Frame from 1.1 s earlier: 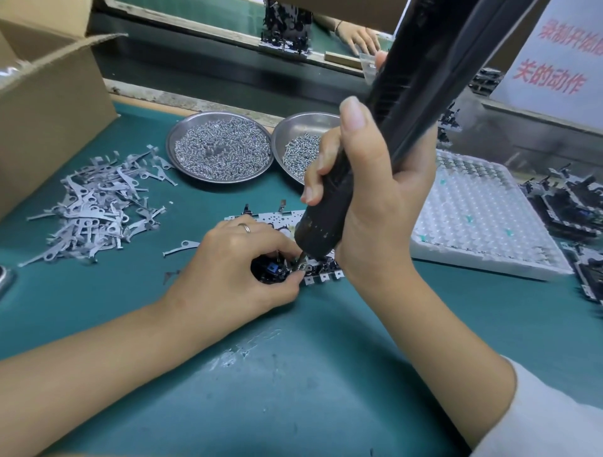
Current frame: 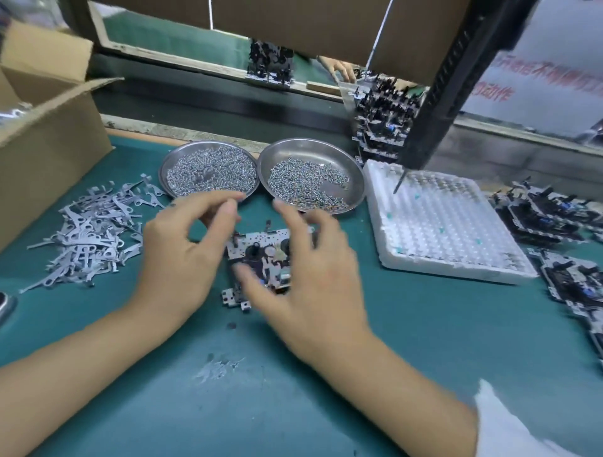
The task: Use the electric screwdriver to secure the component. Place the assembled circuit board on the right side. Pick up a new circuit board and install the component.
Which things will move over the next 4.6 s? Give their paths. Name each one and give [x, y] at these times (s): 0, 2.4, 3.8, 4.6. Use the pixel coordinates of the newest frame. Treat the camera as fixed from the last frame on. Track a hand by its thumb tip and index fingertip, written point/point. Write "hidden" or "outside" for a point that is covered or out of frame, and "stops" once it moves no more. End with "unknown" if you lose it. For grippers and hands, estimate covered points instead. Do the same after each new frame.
black and silver circuit board: [269, 267] [557, 271] stops
black and silver circuit board: hidden [389, 99] [289, 246] [288, 250]
gray metal lever: hidden hidden [224, 250] [289, 254]
left hand: [232, 201]/[248, 192] [375, 113]/[381, 117] [237, 224]/[232, 225] [283, 252]/[289, 244]
right hand: [244, 260]/[280, 199] [350, 232]/[350, 200] [301, 265]/[304, 223] [304, 250]/[290, 243]

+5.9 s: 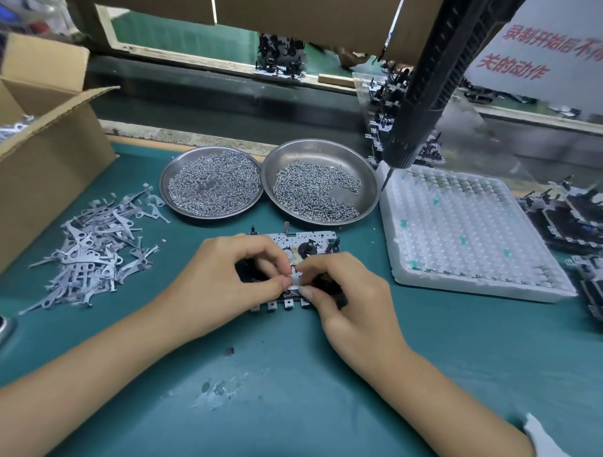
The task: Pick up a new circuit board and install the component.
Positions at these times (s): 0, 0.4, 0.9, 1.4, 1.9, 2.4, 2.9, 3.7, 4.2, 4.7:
tiny silver screw: hidden hidden hidden hidden hidden hidden hidden hidden [231, 196] [266, 189]
left hand: [289, 283]/[288, 278] [296, 282]/[302, 263] [293, 283]/[303, 243] [283, 282]/[310, 240] [288, 280]/[310, 240] [298, 287]/[305, 248] [222, 197]/[226, 192] [225, 188]/[221, 187] [229, 192]/[225, 191] [262, 190]/[261, 181]
right hand: [309, 283]/[299, 268] [328, 258]/[314, 251] [308, 284]/[307, 283] [307, 280]/[306, 282] [307, 278]/[309, 280] [323, 255]/[316, 260] [324, 253]/[316, 260] [324, 200]/[321, 202] [323, 195]/[328, 207] [296, 179]/[294, 179]

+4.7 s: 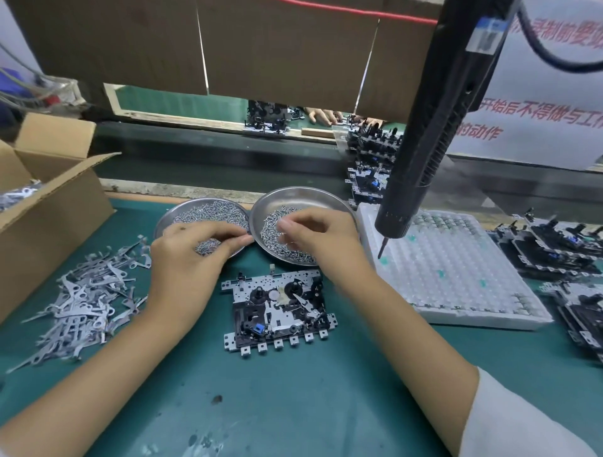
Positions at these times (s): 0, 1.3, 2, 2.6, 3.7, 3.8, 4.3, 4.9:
tiny silver screw: [252, 236] [253, 230] [289, 250] [291, 253] [287, 257] [280, 252] [275, 251] [279, 255]
left hand: [248, 238]/[246, 229] [254, 235]/[255, 219] [288, 263]/[285, 238] [289, 263]/[286, 238] [278, 263]/[287, 246] [274, 258]/[282, 247] [270, 257]/[273, 244] [276, 264]/[279, 250]
right hand: [280, 225]/[277, 225] [251, 229]/[250, 226] [293, 248]/[274, 244] [295, 246]/[274, 248] [299, 246]/[280, 265] [317, 257]/[304, 266] [527, 296]/[496, 266] [561, 286]/[526, 265]

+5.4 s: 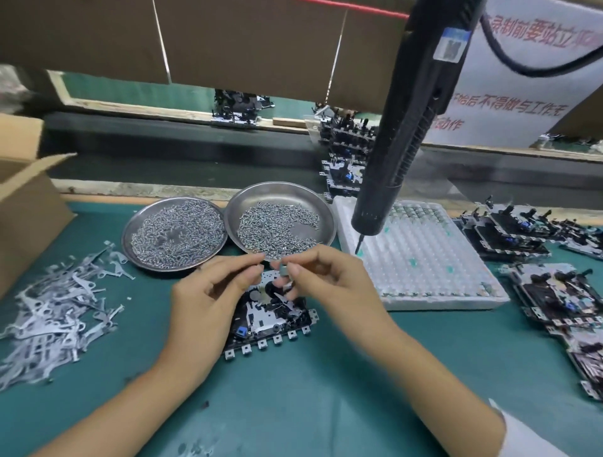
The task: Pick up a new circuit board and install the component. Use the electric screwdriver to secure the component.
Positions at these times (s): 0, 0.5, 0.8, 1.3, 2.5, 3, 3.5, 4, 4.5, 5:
black electric screwdriver: [412, 113] [412, 113] [412, 113] [412, 113] [412, 113] [412, 113] [390, 120] [348, 175] [346, 175] [358, 171]
black and silver circuit board: [267, 312] [267, 312] [267, 312] [267, 312] [252, 312] [258, 312] [255, 307] [245, 312] stops
small green and silver component: [284, 269] [273, 272] [274, 274] [275, 284] [261, 328] [264, 324] [264, 322] [261, 329] stops
tiny silver screw: [263, 261] [269, 268] [272, 272] hidden hidden hidden hidden hidden hidden hidden
left hand: [260, 270]/[266, 253] [265, 277]/[275, 258] [269, 277]/[275, 263] [281, 282]/[270, 252] [261, 333]/[263, 301] [269, 332]/[268, 321] [272, 328]/[273, 314] [264, 335]/[268, 316] stops
right hand: [289, 270]/[282, 266] [279, 285]/[275, 266] [279, 284]/[273, 270] [277, 290]/[272, 275] [268, 331]/[258, 319] [327, 247]/[330, 235] [332, 149]/[361, 137] [280, 210]/[303, 211] [271, 214]/[295, 215] [278, 212]/[301, 215]

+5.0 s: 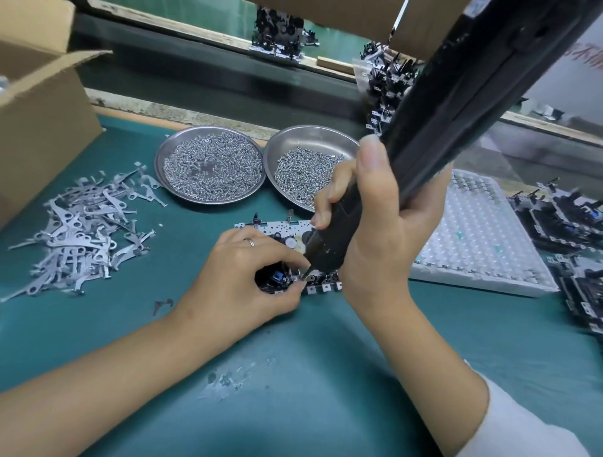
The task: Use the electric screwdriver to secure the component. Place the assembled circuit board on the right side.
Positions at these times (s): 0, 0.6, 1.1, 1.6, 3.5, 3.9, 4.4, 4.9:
black electric screwdriver: [438, 118] [433, 96] [500, 32] stops
black and silver circuit board: [287, 258] [296, 260] [283, 264] outside outside outside hidden hidden
black and silver circuit board: hidden hidden hidden hidden [424, 110] [333, 177] [285, 266] [283, 259]
left hand: [302, 284]/[308, 268] [315, 280]/[314, 244] [233, 191]/[255, 181] [225, 197]/[245, 184] [374, 119]/[406, 93] [298, 204]/[288, 171] [224, 244]/[201, 227] [156, 200]/[152, 214]
right hand: [364, 142]/[385, 152] [391, 160]/[424, 129] [236, 266]/[289, 191] [555, 301]/[601, 241] [346, 232]/[362, 185] [383, 217]/[392, 172] [294, 298]/[287, 264] [290, 293]/[286, 259]

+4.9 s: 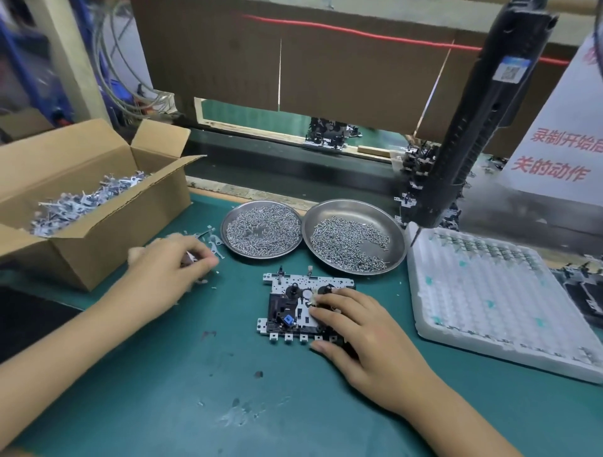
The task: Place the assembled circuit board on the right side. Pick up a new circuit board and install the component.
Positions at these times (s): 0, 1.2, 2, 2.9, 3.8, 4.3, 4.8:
gray metal lever: hidden [184, 234] [320, 283] [309, 317] stops
left hand: [217, 254]/[213, 264] [189, 236]/[194, 226] [317, 289]/[323, 278] [303, 316]/[309, 307] [304, 321]/[312, 304] [306, 297]/[307, 289] [214, 315]/[212, 295]
right hand: [311, 340]/[312, 311] [312, 342]/[310, 312] [328, 284]/[337, 268] [324, 317]/[316, 309] [324, 320]/[323, 324] [335, 303]/[329, 309] [334, 303]/[329, 309]

